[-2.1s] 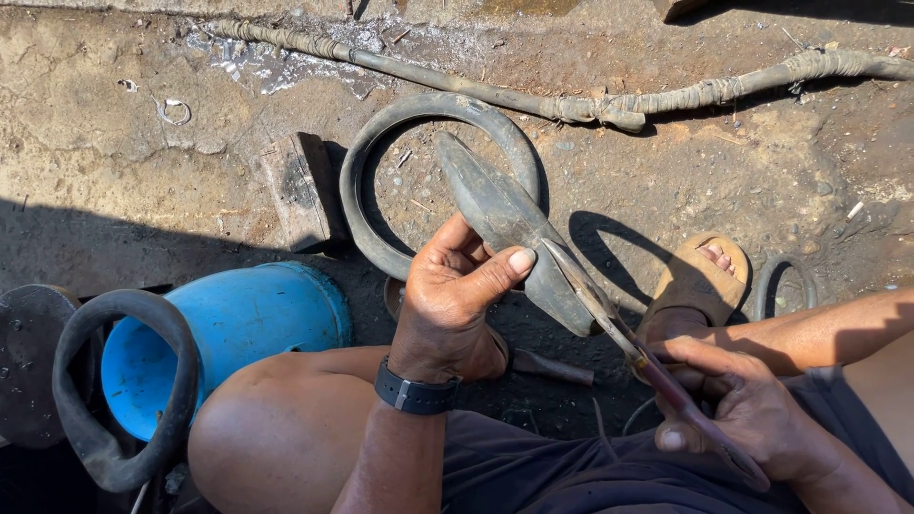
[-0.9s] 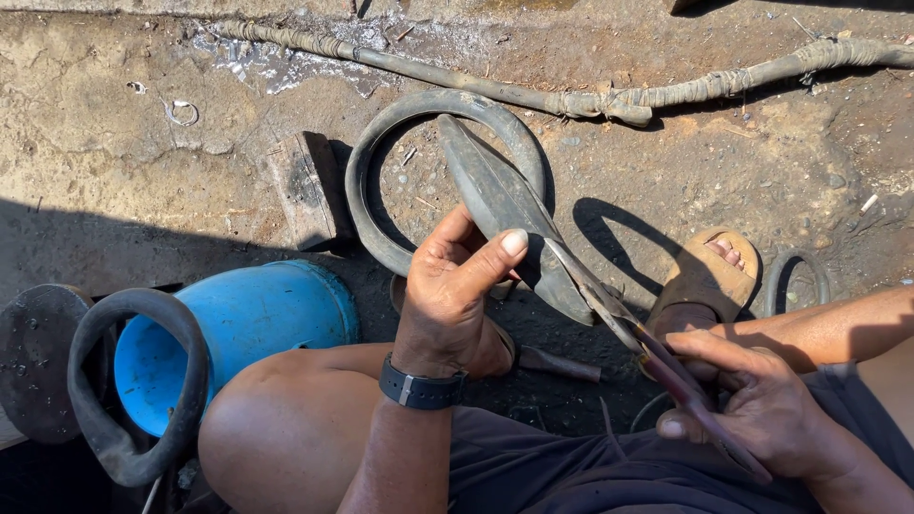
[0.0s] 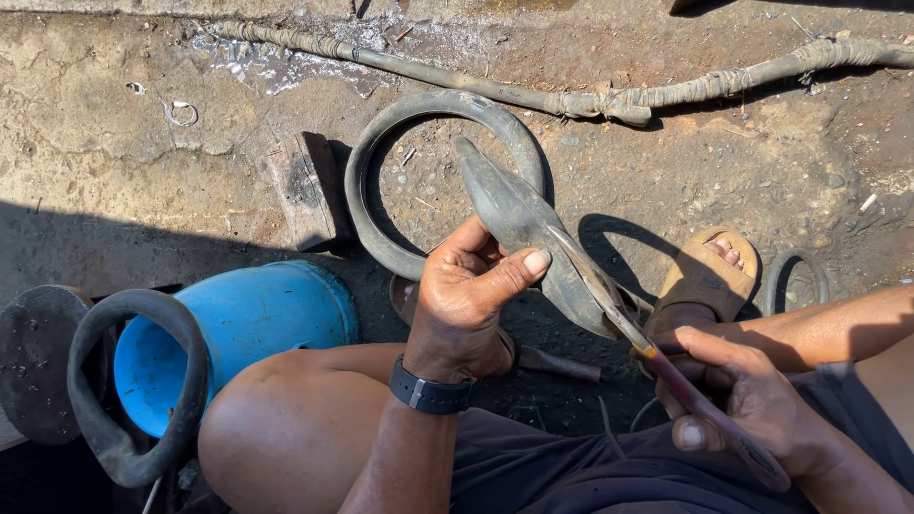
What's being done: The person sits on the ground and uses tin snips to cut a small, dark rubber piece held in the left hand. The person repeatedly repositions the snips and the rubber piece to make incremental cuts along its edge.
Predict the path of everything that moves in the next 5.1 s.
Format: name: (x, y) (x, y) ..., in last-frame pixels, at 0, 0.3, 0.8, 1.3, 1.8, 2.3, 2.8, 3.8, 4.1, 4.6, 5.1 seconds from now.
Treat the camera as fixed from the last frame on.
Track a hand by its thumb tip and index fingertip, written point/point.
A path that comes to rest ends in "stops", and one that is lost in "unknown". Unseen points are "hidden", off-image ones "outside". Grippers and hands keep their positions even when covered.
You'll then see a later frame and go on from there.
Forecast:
dark rubber piece: (528, 228) (526, 229) (514, 226) (513, 225) (519, 226) (515, 217) (510, 214) (514, 215) (518, 225) (514, 221) (514, 219)
red-handled tin snips: (651, 354) (648, 352) (648, 358) (646, 357) (646, 355) (640, 343) (646, 347) (643, 345) (638, 340) (647, 348) (645, 347)
left hand: (542, 259)/(539, 227) (538, 261)/(526, 207) (514, 241)/(506, 204) (523, 242)/(514, 201) (532, 250)/(522, 210) (536, 249)/(511, 193) (523, 238)/(513, 192) (535, 246)/(521, 199) (537, 253)/(523, 200) (518, 242)/(515, 205) (526, 242)/(518, 199)
right hand: (683, 437)/(679, 332) (667, 435)/(657, 345) (664, 437)/(658, 344) (668, 438)/(663, 345) (659, 438)/(648, 360) (649, 416)/(640, 342) (662, 428)/(642, 356) (659, 423)/(640, 359) (651, 418)/(639, 352) (667, 430)/(644, 345) (664, 429)/(642, 358)

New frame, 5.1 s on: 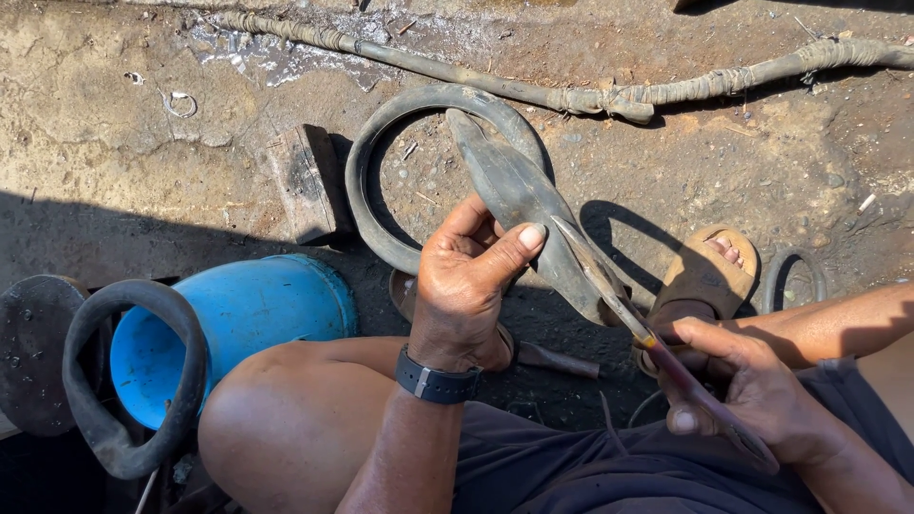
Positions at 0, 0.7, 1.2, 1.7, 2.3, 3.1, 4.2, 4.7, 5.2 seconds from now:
left hand: (537, 232)/(528, 189) (511, 215)/(510, 187) (530, 231)/(524, 193) (534, 232)/(525, 195) (544, 242)/(530, 195) (534, 232)/(527, 192) (536, 236)/(532, 207) (535, 234)/(527, 199) (543, 244)/(533, 198)
right hand: (669, 423)/(647, 352) (662, 415)/(661, 330) (674, 424)/(649, 346) (665, 418)/(643, 351) (665, 417)/(649, 340) (667, 415)/(646, 354) (675, 420)/(645, 354) (669, 422)/(647, 354) (666, 420)/(652, 345)

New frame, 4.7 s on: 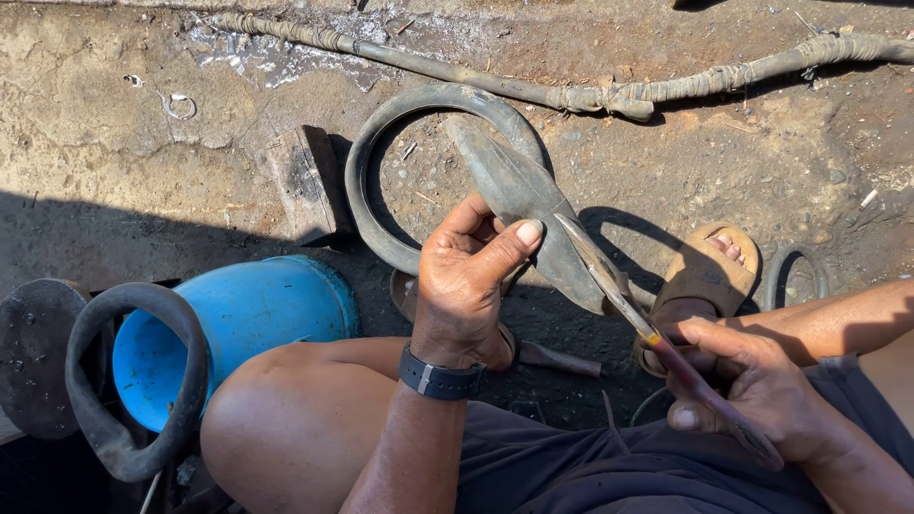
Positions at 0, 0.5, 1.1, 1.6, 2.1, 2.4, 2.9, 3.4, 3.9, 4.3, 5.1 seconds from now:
dark rubber piece: (526, 210) (532, 219) (516, 206) (513, 200) (524, 207) (524, 202) (517, 193) (521, 208) (515, 199) (524, 205) (516, 191)
left hand: (533, 230)/(525, 196) (542, 240)/(531, 195) (529, 230)/(523, 193) (525, 223)/(517, 188) (537, 229)/(529, 188) (544, 233)/(531, 196) (520, 216)/(520, 190) (531, 227)/(524, 198) (532, 234)/(524, 199) (541, 235)/(533, 200) (524, 220)/(519, 191)
right hand: (670, 419)/(648, 351) (667, 417)/(653, 342) (675, 423)/(651, 340) (671, 423)/(649, 350) (671, 418)/(649, 339) (679, 420)/(671, 328) (673, 414)/(672, 328) (691, 420)/(675, 323) (688, 419)/(671, 332) (673, 417)/(647, 350) (678, 408)/(673, 323)

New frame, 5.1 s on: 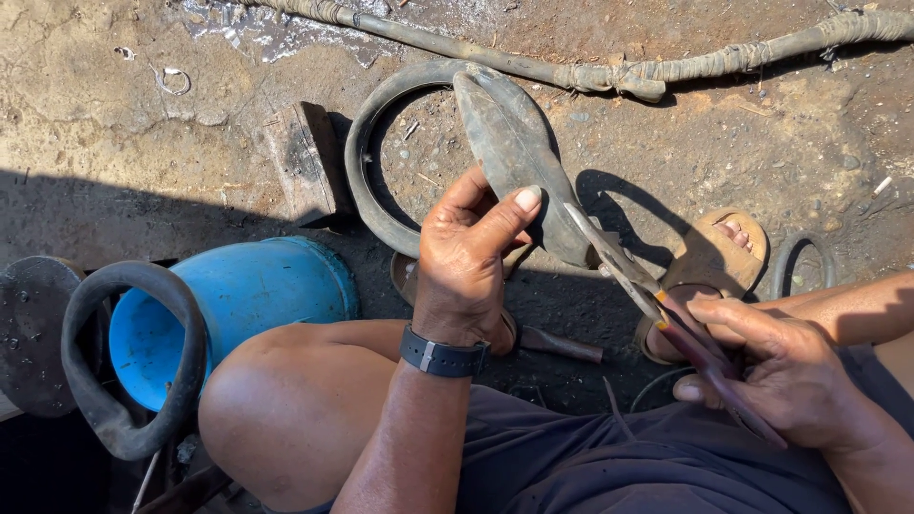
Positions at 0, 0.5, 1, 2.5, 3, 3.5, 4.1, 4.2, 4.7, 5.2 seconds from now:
dark rubber piece: (523, 167) (534, 185) (530, 175) outside (451, 10) (463, 31) (473, 43) (478, 41) (455, 36) (468, 53)
red-handled tin snips: (664, 314) (672, 325) (668, 321) (669, 124) (653, 205) (656, 205) (646, 199) (650, 199) (643, 228) (656, 237)
left hand: (531, 198)/(525, 167) (545, 204)/(540, 177) (550, 209)/(541, 193) outside (463, 24)/outside (498, 67)/(478, 13) (507, 82)/(492, 29) (512, 85)/(495, 31) (458, 53)/(465, 22) (483, 74)/(477, 50)
right hand: (682, 393)/(680, 307) (702, 406)/(672, 343) (689, 399)/(657, 328) (722, 244)/(664, 160) (689, 190)/(619, 217) (698, 222)/(627, 210) (736, 227)/(629, 220) (681, 288)/(622, 233) (682, 302)/(642, 232) (685, 265)/(638, 240)

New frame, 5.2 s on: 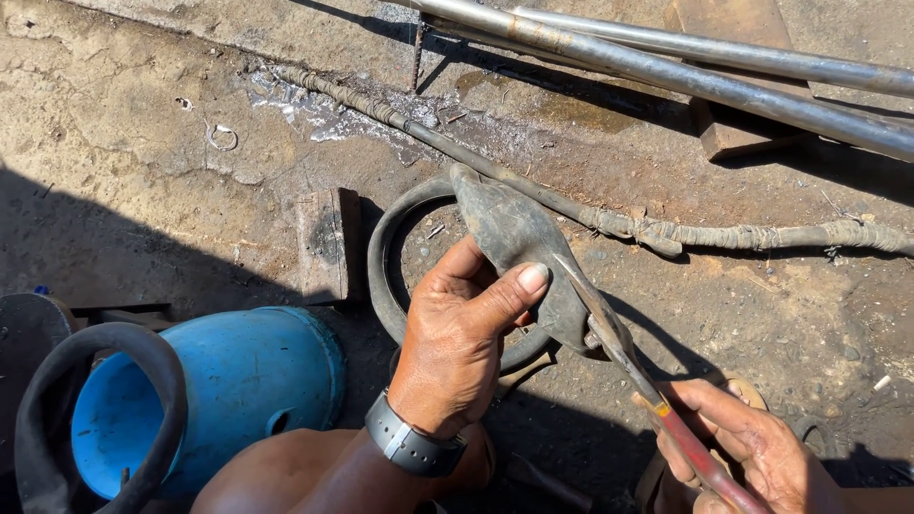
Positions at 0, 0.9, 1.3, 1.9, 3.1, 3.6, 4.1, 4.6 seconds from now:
dark rubber piece: (527, 253) (527, 254) (525, 243) (517, 242) (536, 255) (540, 256) (532, 243) (546, 249)
red-handled tin snips: (661, 408) (665, 397) (665, 395) (662, 392) (666, 398) (661, 382) (657, 382) (666, 395)
left hand: (538, 276)/(534, 249) (552, 283)/(535, 239) (558, 292)/(542, 233) (538, 277)/(528, 242) (559, 286)/(549, 245) (560, 292)/(552, 243) (540, 265)/(533, 235) (556, 278)/(549, 238)
right hand: (688, 447)/(643, 404) (680, 488)/(653, 403) (699, 484)/(651, 414) (688, 491)/(679, 390) (700, 494)/(671, 396) (693, 478)/(675, 382) (693, 480)/(675, 382) (706, 483)/(665, 400)

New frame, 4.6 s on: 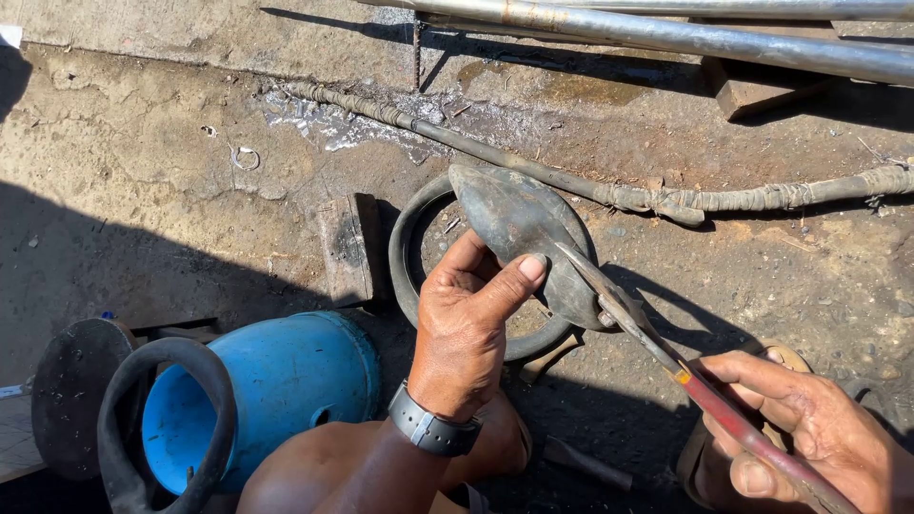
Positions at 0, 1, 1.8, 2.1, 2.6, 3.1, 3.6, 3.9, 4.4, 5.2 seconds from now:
dark rubber piece: (527, 237) (529, 234) (536, 235) (527, 224) (528, 229) (511, 220) (528, 229) (524, 211) (531, 225) (584, 203)
red-handled tin snips: (683, 376) (672, 363) (677, 368) (671, 364) (675, 358) (677, 352) (672, 351) (675, 350) (677, 343) (688, 306)
left hand: (539, 265)/(531, 225) (548, 267)/(533, 221) (547, 254)/(540, 221) (541, 248)/(534, 214) (548, 257)/(533, 217) (526, 238)/(518, 218) (537, 236)/(527, 212) (542, 232)/(530, 198) (558, 241)/(542, 212) outside
right hand: (728, 464)/(683, 380) (710, 466)/(684, 366) (723, 461)/(672, 368) (705, 460)/(677, 377) (709, 455)/(685, 364) (715, 443)/(696, 358) (703, 454)/(666, 382) (707, 449)/(678, 374) (713, 443)/(680, 365) (712, 415)/(700, 344)

